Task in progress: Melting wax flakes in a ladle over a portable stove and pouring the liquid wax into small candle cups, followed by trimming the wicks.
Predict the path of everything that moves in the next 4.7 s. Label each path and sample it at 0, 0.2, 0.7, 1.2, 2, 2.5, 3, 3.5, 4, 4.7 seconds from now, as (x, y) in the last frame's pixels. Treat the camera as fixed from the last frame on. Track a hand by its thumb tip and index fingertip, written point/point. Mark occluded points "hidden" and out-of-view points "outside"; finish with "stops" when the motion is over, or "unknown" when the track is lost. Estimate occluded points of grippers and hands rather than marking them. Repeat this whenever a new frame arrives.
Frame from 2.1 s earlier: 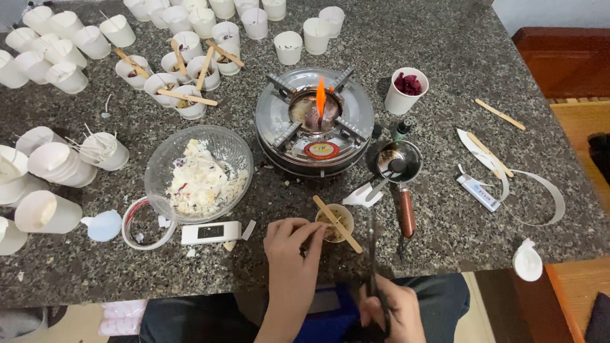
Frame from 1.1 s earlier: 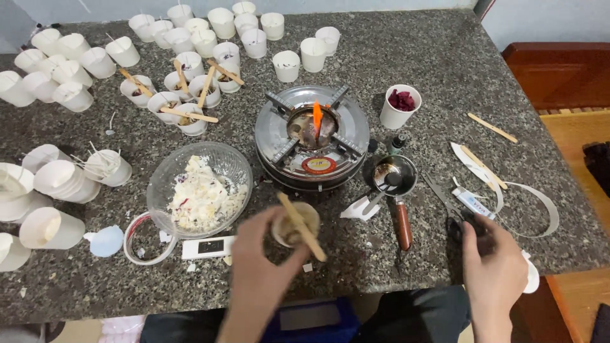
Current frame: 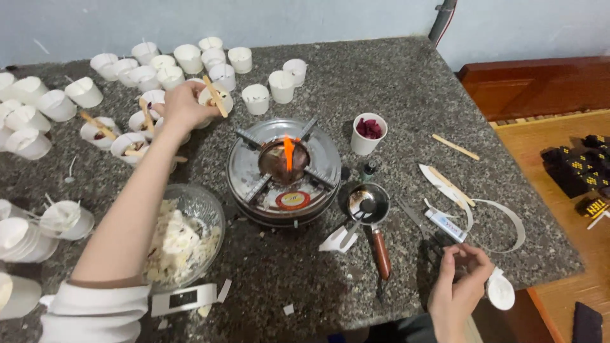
steel ladle with wooden handle: (369, 212) (369, 212) (369, 212) (369, 212) (375, 194) (292, 163) (278, 159) (277, 165) (274, 169) (274, 169)
small metal spoon: (356, 224) (356, 224) (356, 224) (356, 224) (356, 224) (356, 224) (356, 224) (356, 224) (279, 181) (193, 248)
left hand: (221, 111)/(207, 93) (233, 108)/(215, 94) (232, 107)/(209, 95) (197, 85)/(184, 63) (247, 313)/(246, 307) (264, 304)/(264, 298) (262, 304)/(265, 299) (261, 303)/(266, 298) (261, 304)/(265, 299) (203, 286)/(161, 267)
right hand: (454, 253)/(466, 249) (453, 253)/(466, 247) (450, 251)/(465, 245) (446, 252)/(461, 248) (378, 234)/(390, 263) (304, 203)/(324, 229) (288, 194)/(302, 206) (284, 200)/(304, 199) (279, 208)/(278, 185) (211, 246)/(203, 237)

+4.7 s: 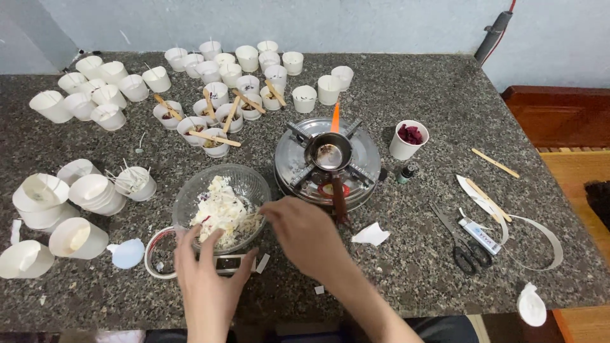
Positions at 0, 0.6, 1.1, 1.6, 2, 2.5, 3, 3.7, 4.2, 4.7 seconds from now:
small metal spoon: (255, 215) (264, 226) (268, 227) (270, 226) (271, 211) (288, 194) (340, 166) (335, 170) (264, 233) (260, 236)
clear bowl of wax flakes: (223, 209) (236, 210) stops
left hand: (253, 255)/(221, 232) (251, 253)/(239, 233) (256, 253)/(243, 236) (257, 256)/(225, 231) (237, 256)/(236, 257) (251, 256)/(247, 257) (246, 257)/(245, 254) (255, 256)/(206, 229) (249, 256)/(213, 238) (250, 257)/(226, 242)
right hand: (270, 217)/(262, 209) (285, 204)/(275, 222) (288, 212)/(273, 222) (296, 211)/(278, 223) (303, 196)/(285, 208) (332, 185)/(312, 190) (354, 173)/(343, 166) (374, 170)/(352, 172) (274, 224)/(266, 232) (279, 216)/(263, 229)

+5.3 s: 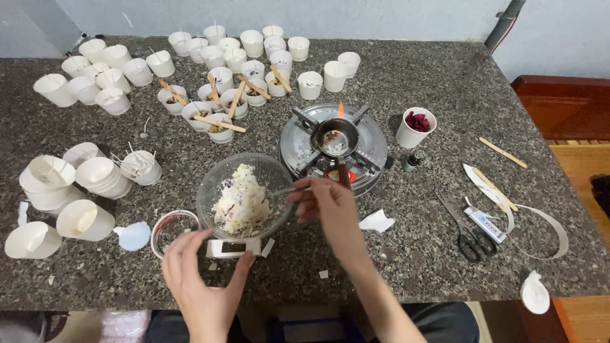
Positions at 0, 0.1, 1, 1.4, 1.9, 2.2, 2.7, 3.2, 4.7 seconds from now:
steel ladle with wooden handle: (336, 143) (336, 143) (336, 143) (336, 143) (336, 143) (336, 143) (336, 143) (339, 142) (341, 132)
small metal spoon: (278, 192) (291, 176) (354, 145) (276, 216) (267, 218) (272, 215) (318, 167) (357, 146) (363, 124)
left hand: (246, 251)/(210, 233) (243, 250)/(221, 240) (266, 245)/(227, 214) (262, 241)/(222, 227) (262, 239)/(234, 230) (268, 247)/(222, 221) (312, 238)/(317, 235) (356, 183)/(330, 175) (336, 167)/(322, 165)
right hand: (314, 184)/(295, 187) (336, 167)/(315, 171) (393, 147)/(373, 146) (291, 198)/(286, 215) (286, 203)/(271, 214) (300, 198)/(283, 208) (361, 159)/(343, 158) (376, 141)/(361, 143) (399, 114)/(378, 123)

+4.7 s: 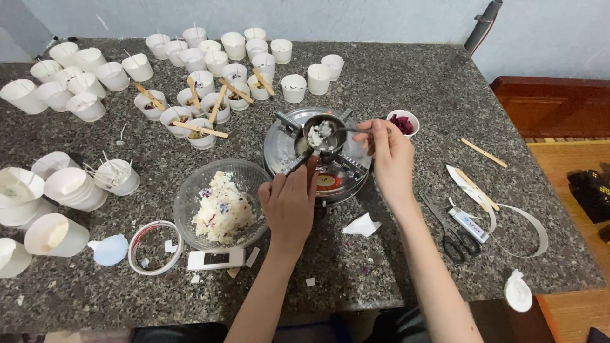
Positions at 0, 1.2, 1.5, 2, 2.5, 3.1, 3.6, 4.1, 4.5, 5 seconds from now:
small metal spoon: (345, 130) (338, 133) (341, 144) (338, 140) (338, 146) (336, 142) (345, 135) (346, 141) (347, 130) (342, 140)
right hand: (381, 119)/(361, 128) (362, 129)/(346, 134) (365, 130)/(352, 140) (359, 125)/(344, 135) (363, 122)/(348, 138) (360, 127)/(343, 138) (368, 123)/(352, 131) (372, 124)/(357, 137) (371, 120)/(356, 126) (365, 123)/(349, 132)

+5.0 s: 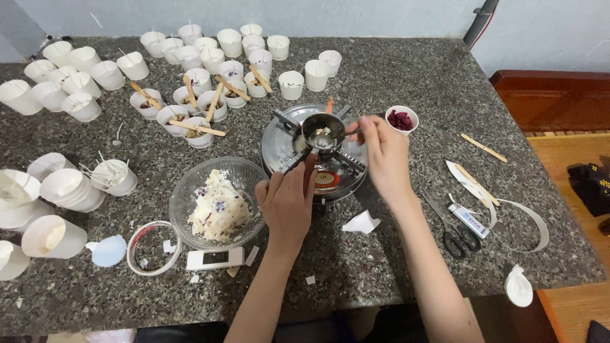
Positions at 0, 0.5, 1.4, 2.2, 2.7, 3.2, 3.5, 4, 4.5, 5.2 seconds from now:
right hand: (363, 119)/(347, 128) (358, 118)/(345, 129) (365, 124)/(351, 135) (352, 130)/(339, 143) (350, 126)/(337, 136) (353, 128)/(341, 139) (361, 130)/(349, 138) (361, 127)/(344, 137) (364, 117)/(351, 132) (357, 124)/(340, 134)

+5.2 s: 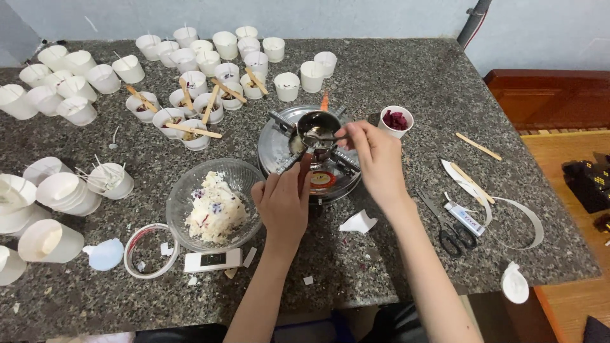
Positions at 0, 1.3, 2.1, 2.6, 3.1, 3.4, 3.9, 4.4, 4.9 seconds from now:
small metal spoon: (331, 138) (335, 135) (333, 137) (336, 141) (341, 134) (332, 127) (340, 124) (338, 135) (339, 135)
right hand: (351, 125)/(335, 135) (360, 126)/(346, 137) (355, 127)/(340, 138) (359, 129)/(345, 140) (366, 112)/(351, 130) (360, 114)/(350, 117) (364, 119)/(355, 121) (355, 125)/(344, 132) (356, 120)/(347, 130)

